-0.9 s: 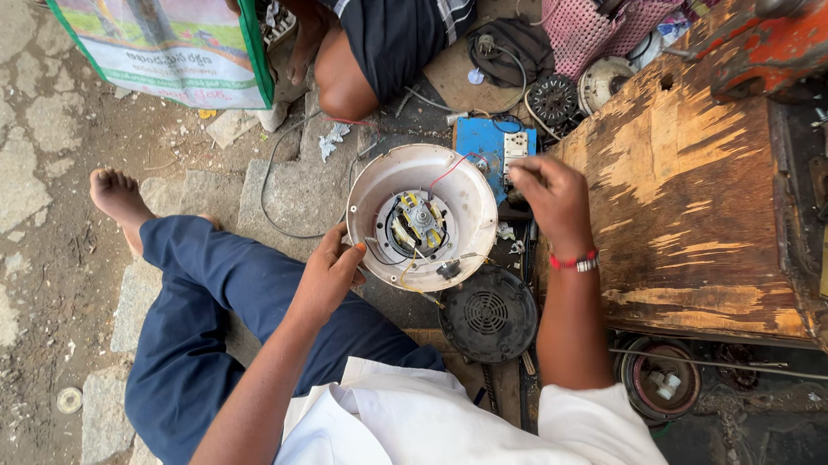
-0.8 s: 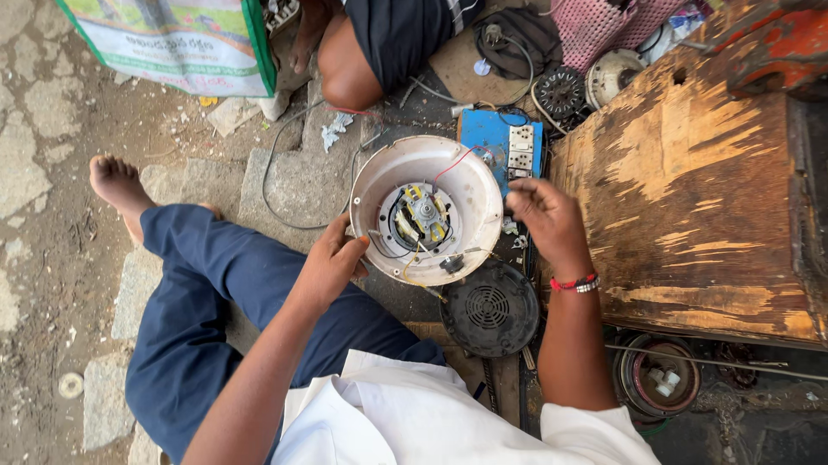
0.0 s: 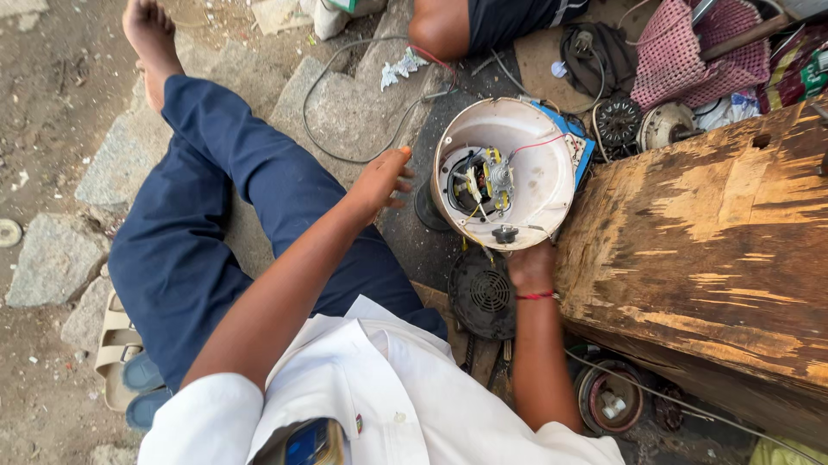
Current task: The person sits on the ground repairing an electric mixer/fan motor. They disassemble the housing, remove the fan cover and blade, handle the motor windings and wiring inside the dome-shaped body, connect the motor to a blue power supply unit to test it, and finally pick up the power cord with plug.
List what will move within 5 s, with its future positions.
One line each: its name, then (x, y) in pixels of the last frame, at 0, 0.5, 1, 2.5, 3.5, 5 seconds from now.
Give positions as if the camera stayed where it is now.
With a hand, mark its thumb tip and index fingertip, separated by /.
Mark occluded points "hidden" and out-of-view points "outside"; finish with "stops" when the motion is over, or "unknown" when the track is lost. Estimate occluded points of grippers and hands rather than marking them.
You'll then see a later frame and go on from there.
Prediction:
white dome-shaped mixer motor housing: (502, 174) (506, 172) (497, 143) (488, 128) stops
green and black power cord with orange plug: hidden hidden hidden (556, 364) (556, 364) (681, 446)
left hand: (410, 148)/(413, 152) (445, 138)/(467, 150) (434, 116)/(458, 128) (314, 131)/(341, 130) (256, 159)/(284, 166) (209, 176)/(233, 169)
right hand: (546, 214)/(529, 195) (511, 192)/(493, 174) (512, 155)/(492, 137) (510, 213)/(500, 201) (575, 416)/(581, 409) (672, 462)/(671, 456)

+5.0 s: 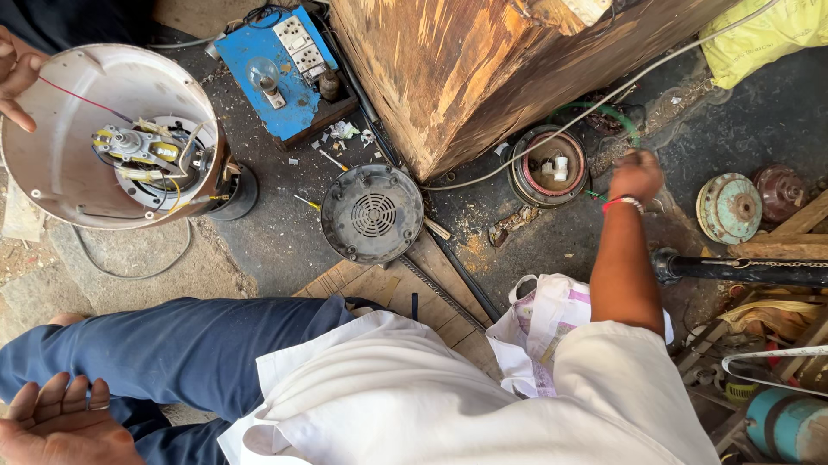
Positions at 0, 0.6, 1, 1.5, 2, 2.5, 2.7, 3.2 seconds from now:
green and black power cord with orange plug: (621, 129) (675, 127) (527, 197) (228, 325) (1, 371) outside outside outside
left hand: (20, 428)/(42, 395) (33, 379)/(71, 346) (192, 325)/(208, 305) (271, 338)/(221, 280) outside outside outside outside
right hand: (633, 145)/(628, 142) (716, 122)/(712, 129) (614, 176)/(610, 168) (254, 315)/(235, 299) (89, 303)/(14, 270) (90, 340)/(33, 354) (101, 392)/(65, 405) outside

